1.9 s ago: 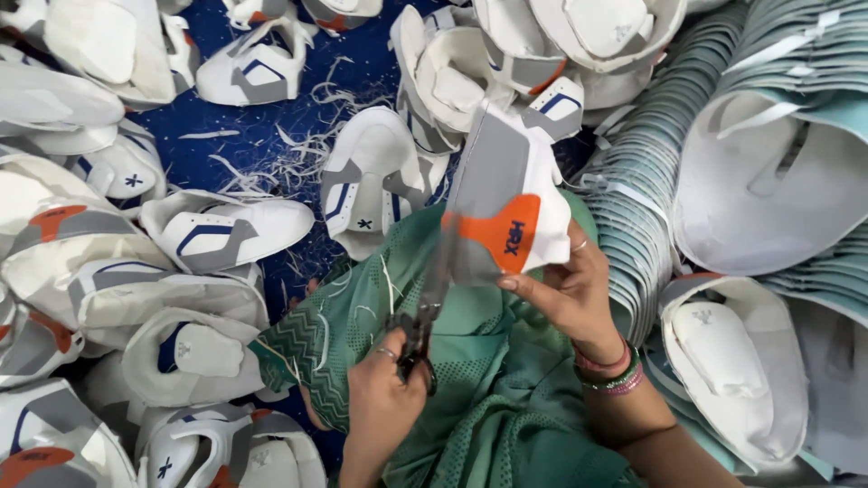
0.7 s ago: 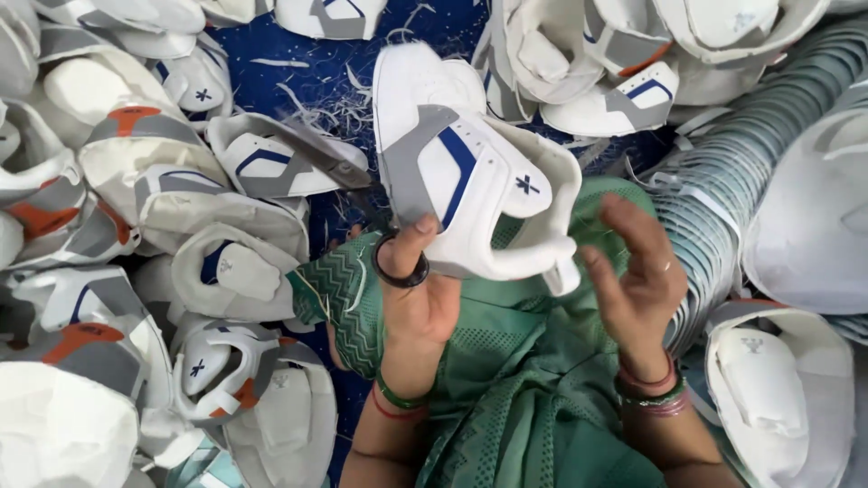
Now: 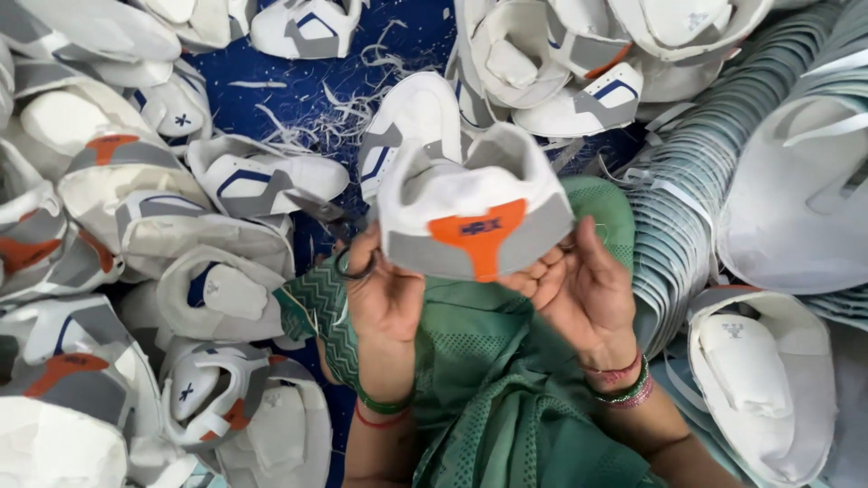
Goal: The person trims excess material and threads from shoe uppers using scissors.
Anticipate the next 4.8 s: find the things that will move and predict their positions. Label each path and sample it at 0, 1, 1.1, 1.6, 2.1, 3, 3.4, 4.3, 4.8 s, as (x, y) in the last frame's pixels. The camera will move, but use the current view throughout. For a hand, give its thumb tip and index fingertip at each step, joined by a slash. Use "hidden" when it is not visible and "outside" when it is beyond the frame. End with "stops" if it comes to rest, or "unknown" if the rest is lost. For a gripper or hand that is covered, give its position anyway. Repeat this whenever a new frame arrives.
large metal scissors: (334, 221) outside (96, 169) (222, 103) (372, 232) (387, 227) (390, 271) (431, 273) (439, 267)
white shoe upper with grey panels and orange heel: (475, 210) outside outside outside outside hidden hidden hidden hidden
white shoe upper with grey panels and orange heel: hidden hidden hidden (336, 116) (432, 190) (495, 223) (474, 212) (474, 211) (480, 215)
white shoe upper with blue stripes and star logo: (411, 129) (411, 129) (411, 129) (276, 6) (288, 75) stops
left hand: (369, 233)/(376, 217) outside (93, 182)/(67, 141) (283, 132)/(267, 156) (354, 258)/(332, 252) (426, 250)/(393, 243) (417, 319)/(408, 301) (376, 303)/(377, 288) (379, 308)/(385, 286)
right hand: (591, 220)/(532, 216) (511, 248)/(495, 232) (508, 250)/(491, 237) (533, 245)/(526, 219) (472, 210)/(457, 189) (557, 312)/(544, 303) (503, 236)/(500, 226) (535, 234)/(520, 212) (564, 171)/(563, 166)

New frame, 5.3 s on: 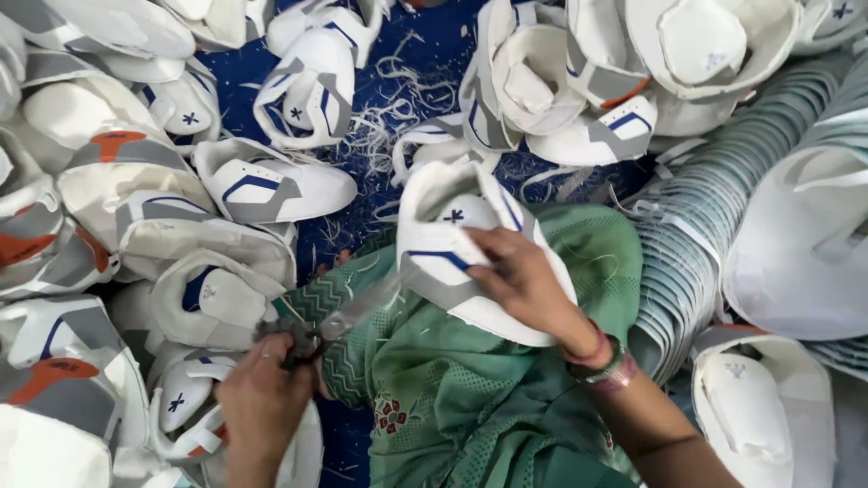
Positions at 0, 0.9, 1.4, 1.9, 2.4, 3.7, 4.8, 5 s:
large metal scissors: (332, 328) (394, 250) (390, 299) (392, 236) (331, 241) (351, 267) (350, 297) (402, 300)
white shoe upper with grey panels and orange heel: (481, 255) (501, 242) (489, 239) (508, 239) (485, 224) (484, 248) (499, 234) (499, 238)
left hand: (314, 356)/(303, 336) (430, 304)/(408, 279) (335, 324)/(337, 302) (440, 261)/(421, 257) (409, 268)/(392, 259) (421, 300)/(404, 292) (411, 324)/(396, 319) (447, 329)/(431, 322)
right hand: (474, 279)/(465, 243) (465, 269)/(460, 258) (485, 238)/(484, 240) (521, 379)/(509, 370) (547, 276)/(549, 254) (564, 250)/(541, 231) (546, 242)/(579, 202) (472, 321)/(454, 289)

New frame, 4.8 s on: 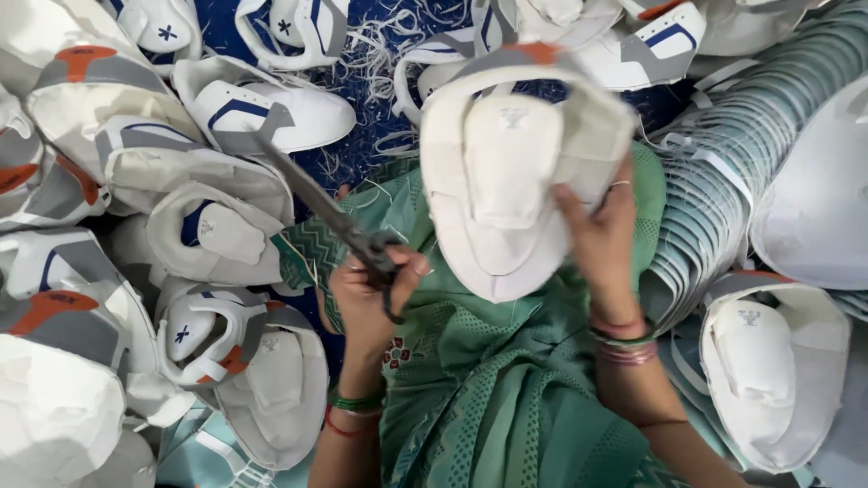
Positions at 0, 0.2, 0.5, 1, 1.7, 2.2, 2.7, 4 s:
large metal scissors: (350, 233) (406, 239) (390, 249) (366, 263) (379, 167) (326, 219) (344, 239) (388, 252)
white shoe upper with grey panels and orange heel: (518, 169) (519, 173) (518, 165) (511, 166) (523, 191) (490, 177) (465, 172) (550, 107)
left hand: (416, 265)/(400, 259) (454, 272)/(438, 263) (427, 270)/(411, 263) (310, 297)/(311, 281) (444, 229)/(431, 221) (450, 283)/(438, 267) (458, 279)/(412, 224) (435, 292)/(433, 267)
right hand: (572, 180)/(615, 135) (483, 264)/(465, 230) (461, 233)/(452, 223) (482, 207)/(474, 215) (615, 230)/(600, 180) (565, 150)/(555, 129) (511, 267)/(523, 227) (558, 209)/(579, 171)

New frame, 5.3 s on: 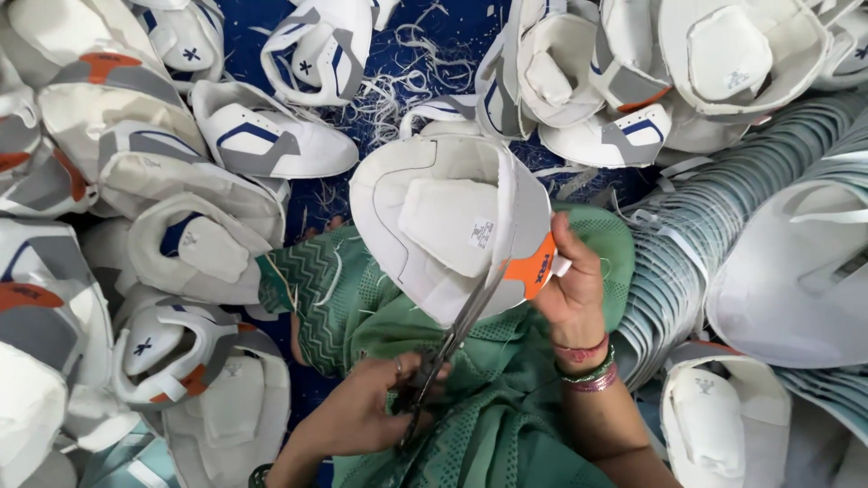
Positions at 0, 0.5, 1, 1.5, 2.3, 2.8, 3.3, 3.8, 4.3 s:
large metal scissors: (437, 359) (451, 348) (445, 344) (449, 335) (451, 314) (441, 302) (441, 295) (432, 289) (426, 286)
white shoe upper with grey panels and orange heel: (458, 228) (462, 207) (488, 185) (510, 190) (490, 181) (538, 156) (526, 153) (515, 166) (493, 169)
left hand: (424, 414)/(441, 374) (427, 409)/(437, 367) (419, 410)/(412, 378) (409, 410)/(399, 384) (424, 395)/(408, 335) (408, 389)/(399, 355) (416, 376)/(426, 346) (428, 369)/(434, 336) (435, 372)/(441, 336)
right hand: (566, 218)/(533, 208) (571, 240)/(541, 210) (588, 242)/(561, 201) (591, 235)/(562, 199) (530, 266)/(528, 226) (513, 258)/(519, 220) (493, 271)/(497, 244) (480, 285)/(482, 251) (477, 291)/(474, 271)

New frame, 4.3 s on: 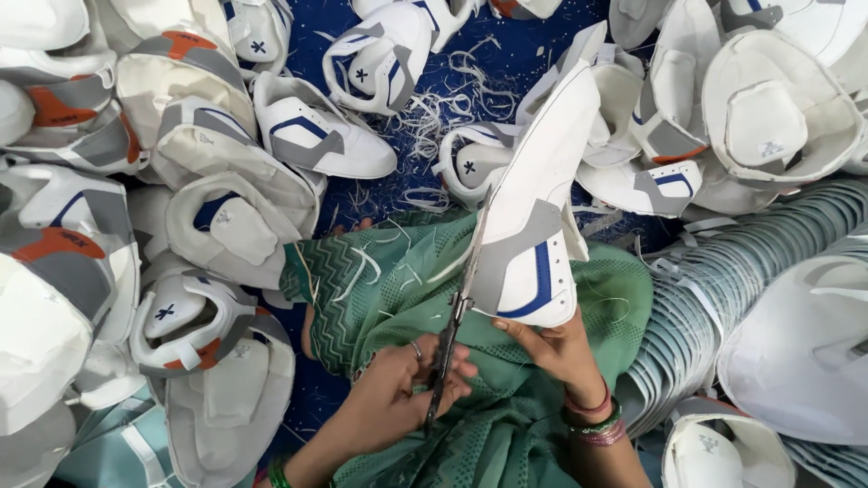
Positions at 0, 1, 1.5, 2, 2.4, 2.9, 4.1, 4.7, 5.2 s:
large metal scissors: (458, 309) (415, 282) (276, 162) (456, 296) (506, 351) (497, 341) (482, 336) (480, 325) (491, 319)
white shoe upper with grey panels and orange heel: (536, 210) (529, 224) (505, 242) (593, 213) (608, 222) (588, 228) (572, 216) (577, 196) (532, 209)
left hand: (456, 394)/(464, 360) (440, 361)/(437, 336) (371, 244)/(355, 212) (480, 360)/(472, 343) (497, 443)/(507, 402) (494, 418)/(505, 391) (462, 393)/(476, 368) (446, 398)/(437, 342) (450, 385)/(445, 352)
right hand: (502, 323)/(503, 303) (635, 289)/(589, 282) (533, 337)/(520, 298) (614, 234)/(625, 208) (592, 252)/(627, 216) (563, 278)/(596, 234) (577, 296)/(590, 244) (620, 244)/(637, 201) (585, 272)/(591, 219)

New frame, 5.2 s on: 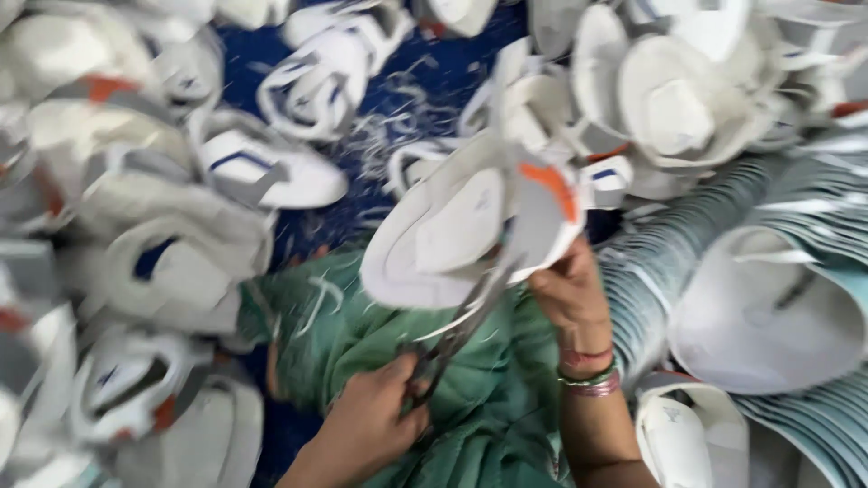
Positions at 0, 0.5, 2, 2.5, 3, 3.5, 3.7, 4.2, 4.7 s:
large metal scissors: (454, 336) hidden (336, 299) (366, 286) (384, 296) (378, 288) (335, 230) (318, 254) hidden
white shoe upper with grey panels and orange heel: (475, 224) (494, 228) (489, 271) (472, 279) (482, 280) (464, 290) (449, 270) (447, 239) (409, 256)
right hand: (534, 278)/(531, 226) (508, 299)/(506, 260) (604, 220)/(554, 198) (568, 285)/(562, 278) (509, 281)/(508, 254) (509, 247)/(521, 189) (501, 256)/(500, 208) (505, 258)/(533, 216) (483, 261)/(499, 216)

